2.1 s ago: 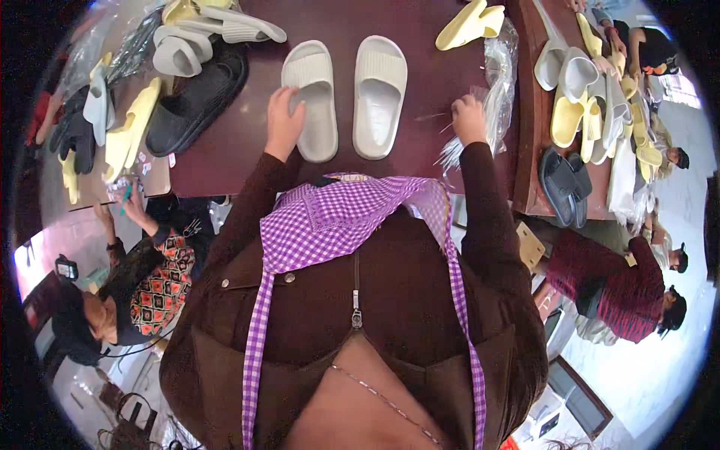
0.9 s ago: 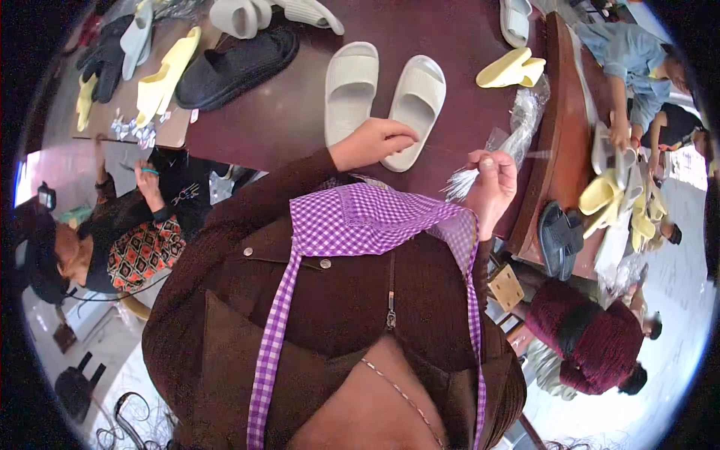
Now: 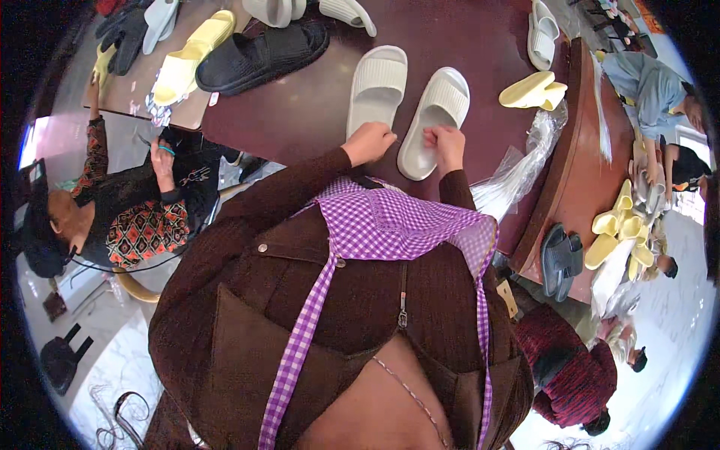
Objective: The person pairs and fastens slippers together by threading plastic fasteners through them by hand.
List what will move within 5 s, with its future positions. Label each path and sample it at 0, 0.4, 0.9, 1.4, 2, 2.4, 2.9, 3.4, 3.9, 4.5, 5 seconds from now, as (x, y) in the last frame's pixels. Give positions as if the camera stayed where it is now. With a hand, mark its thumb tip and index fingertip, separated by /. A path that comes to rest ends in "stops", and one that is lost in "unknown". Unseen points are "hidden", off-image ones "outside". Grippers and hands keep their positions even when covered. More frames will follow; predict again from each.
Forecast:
light gray slipper: (377, 96) (377, 96) (377, 96) (377, 96) (377, 96) (377, 96) (377, 97) (374, 95) (378, 91) (369, 126) (374, 131)
light gray slipper: (434, 120) (436, 118) (422, 115) (422, 115) (422, 115) (422, 115) (422, 115) (422, 115) (422, 115) (419, 127) (422, 141)
thin plastic fastener: (414, 135) (421, 119) (469, 97) (469, 90) (470, 86) (462, 88) (447, 69) (383, 50) (418, 58) (433, 68) (437, 77)
left hand: (395, 137)/(386, 140) (404, 115)/(397, 120) (409, 118)/(402, 121) (421, 130)/(415, 136) (411, 132)/(400, 141) (399, 136)/(388, 143) (392, 104)/(387, 104) (395, 104)/(394, 102) (395, 107)/(399, 100) (420, 76)/(421, 74) (431, 75)/(434, 75)
right hand: (434, 128)/(430, 127) (434, 129)/(439, 118) (475, 103)/(477, 104) (467, 92)/(473, 92) (470, 91)/(473, 90) (462, 95)/(466, 94) (447, 73)/(448, 71) (397, 59)/(391, 54) (425, 63)/(424, 60) (447, 69)/(447, 65) (446, 88)/(445, 83)

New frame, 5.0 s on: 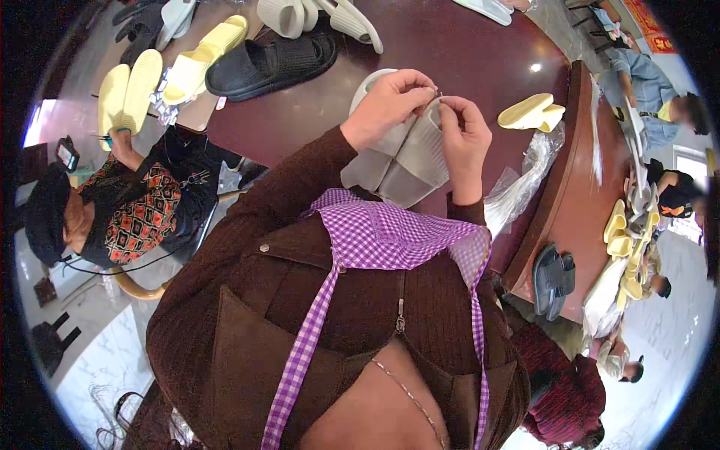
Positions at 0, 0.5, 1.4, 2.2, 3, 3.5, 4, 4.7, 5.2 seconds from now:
light gray slipper: (375, 144) (376, 145) (378, 132) (506, 157) (608, 188) stops
light gray slipper: (420, 155) (419, 158) (416, 151) (547, 151) (602, 219) stops
black slipper: (251, 70) (251, 70) (251, 70) (270, 104) (366, 118) (344, 115) (413, 122) stops
black slipper: (295, 60) (295, 60) (295, 60) (309, 89) (418, 133) (490, 166) (457, 141) stops
bag of plastic fasteners: (526, 180) (526, 180) (526, 180) (526, 180) (526, 180) (526, 180) (513, 195) (515, 191) (519, 190)
left hand: (432, 93)/(435, 93) (432, 98)/(436, 99) (282, 63)/(269, 56) (242, 104)/(240, 106) (339, 114)/(339, 112) (320, 84)/(322, 68) (390, 105)/(397, 93) (378, 159)/(381, 153) (393, 159)/(396, 152)
right hand: (446, 106)/(445, 101) (442, 108)/(443, 105) (420, 142)/(422, 140) (536, 169)/(537, 169) (460, 147)/(455, 144) (544, 168)/(544, 164) (526, 177)/(526, 175) (487, 190)/(487, 201) (455, 201)/(454, 204)

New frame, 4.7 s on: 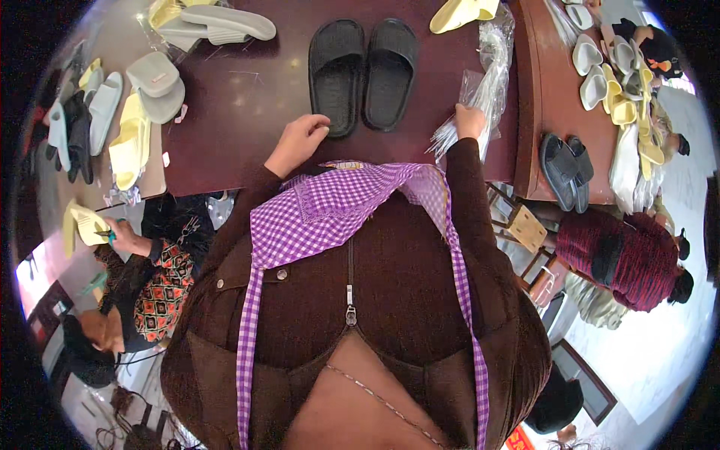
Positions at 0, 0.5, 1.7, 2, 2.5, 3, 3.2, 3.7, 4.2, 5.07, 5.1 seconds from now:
bag of plastic fasteners: (486, 92) (486, 90) (481, 78) (481, 79) (485, 79) stops
thin plastic fastener: hidden (434, 114) (425, 106) (332, 104) (318, 87) (386, 92) (387, 83) (401, 131) (384, 100) (415, 33) (413, 34)
left hand: (323, 129)/(324, 120) (336, 122)/(337, 113) (399, 120)/(400, 118) (324, 104)/(327, 104) (305, 88)/(311, 86) (384, 102)/(384, 105) (383, 103)/(383, 107) (366, 137)/(363, 132) (364, 115)/(360, 115) (355, 79)/(354, 79) (355, 80)/(355, 78)
right hand: (457, 102)/(464, 113) (423, 130)/(424, 134) (462, 93)/(468, 100) (468, 94)/(473, 100) (476, 91)/(480, 94) (392, 90)/(388, 87) (395, 91)/(391, 91) (434, 106)/(432, 112) (405, 88)/(407, 90) (417, 33)/(422, 39) (417, 33)/(422, 38)

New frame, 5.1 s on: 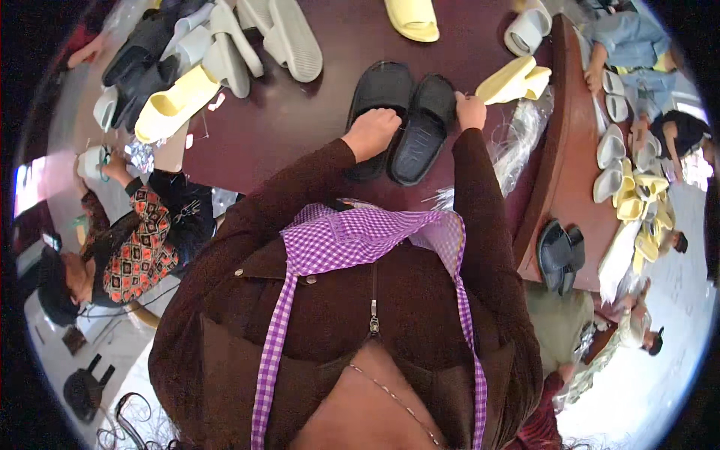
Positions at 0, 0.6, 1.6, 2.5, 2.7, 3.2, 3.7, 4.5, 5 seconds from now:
black slipper: (377, 110) (377, 109) (399, 165) (409, 166) (406, 160) (379, 158) (363, 155) (361, 160) (359, 160)
black slipper: (423, 129) (423, 129) (427, 176) (431, 184) (427, 178) (420, 178) (411, 168) stops
thin plastic fastener: (454, 94) (390, 61) (430, 113) (444, 120) (438, 111) (415, 127) (408, 118) stops
left hand: (389, 126)/(389, 125) (387, 125)/(391, 120) (416, 116)/(421, 110) (418, 113)/(418, 113) (412, 110)/(413, 111) (415, 120)/(416, 125) (402, 116)/(405, 118) stops
right hand: (458, 93)/(462, 99) (397, 73)/(397, 71) (432, 124)/(433, 123) (448, 133)/(449, 130) (443, 125)/(445, 123) (420, 138)/(423, 132) (412, 129)/(413, 123) (407, 128)/(408, 128) (405, 127)/(407, 125)

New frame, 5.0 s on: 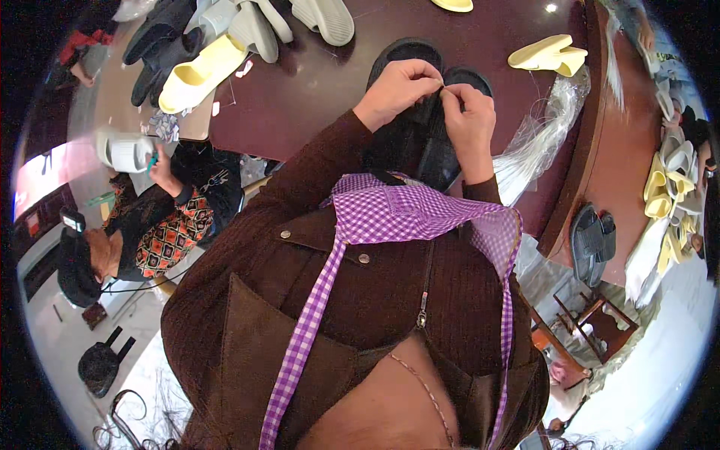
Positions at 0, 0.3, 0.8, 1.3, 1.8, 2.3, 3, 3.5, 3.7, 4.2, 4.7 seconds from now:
black slipper: (398, 121) (400, 122) (400, 120) (392, 148) hidden hidden hidden (418, 101) (520, 108) (634, 178) (634, 178)
black slipper: (447, 134) (448, 135) (447, 135) (441, 147) hidden hidden hidden (463, 98) (556, 112) (641, 210) (641, 210)
light gray slipper: (255, 32) (255, 32) (255, 32) (255, 32) (255, 32) (255, 32) (255, 32) (255, 32) (255, 32) (276, 43) (340, 67)
light gray slipper: (273, 19) (273, 19) (273, 19) (273, 19) (273, 19) (273, 19) (273, 19) (273, 19) (273, 19) (299, 30) (372, 98)
left hand: (439, 84)/(441, 84) (439, 84)/(441, 83) (439, 87)/(444, 79) (485, 142)/outside unknown
right hand: (446, 92)/(448, 90) (446, 89)/(449, 88) (454, 89)/(456, 84) (536, 120)/(512, 99) unknown

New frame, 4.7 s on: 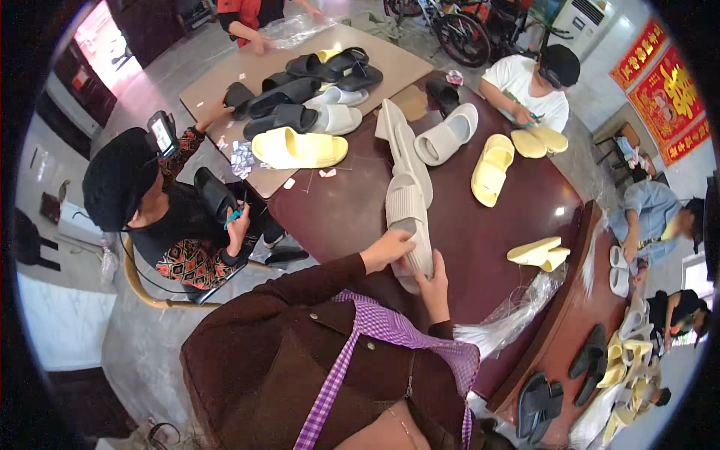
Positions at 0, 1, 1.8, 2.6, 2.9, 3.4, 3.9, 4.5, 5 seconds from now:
light gray slipper: (406, 216) (402, 247) (435, 251) stops
light gray slipper: (412, 247) (420, 285) (452, 282) stops
bag of plastic fasteners: (515, 315) (515, 315) (508, 323) (511, 317) (511, 317) (499, 312) (522, 326) stops
thin plastic fastener: hidden hidden hidden (478, 288) (464, 288) (457, 278) (430, 215) (432, 288) (403, 306)
left hand: (415, 243)/(416, 244) (379, 212)/(382, 216) (430, 201)/(431, 192) (451, 277)/(451, 275) (466, 288)/(464, 289) (454, 272)/(455, 274) (428, 213)/(429, 215) (413, 266)/(414, 267) (393, 279)/(394, 283)
right hand: (418, 269)/(436, 251) (441, 310)/(440, 302) (520, 280)/(524, 275) (485, 297)/(486, 295) (459, 299)/(460, 295) (477, 314)/(493, 306) (500, 338)/(511, 328) (457, 295)/(447, 292) (420, 313)/(414, 315)

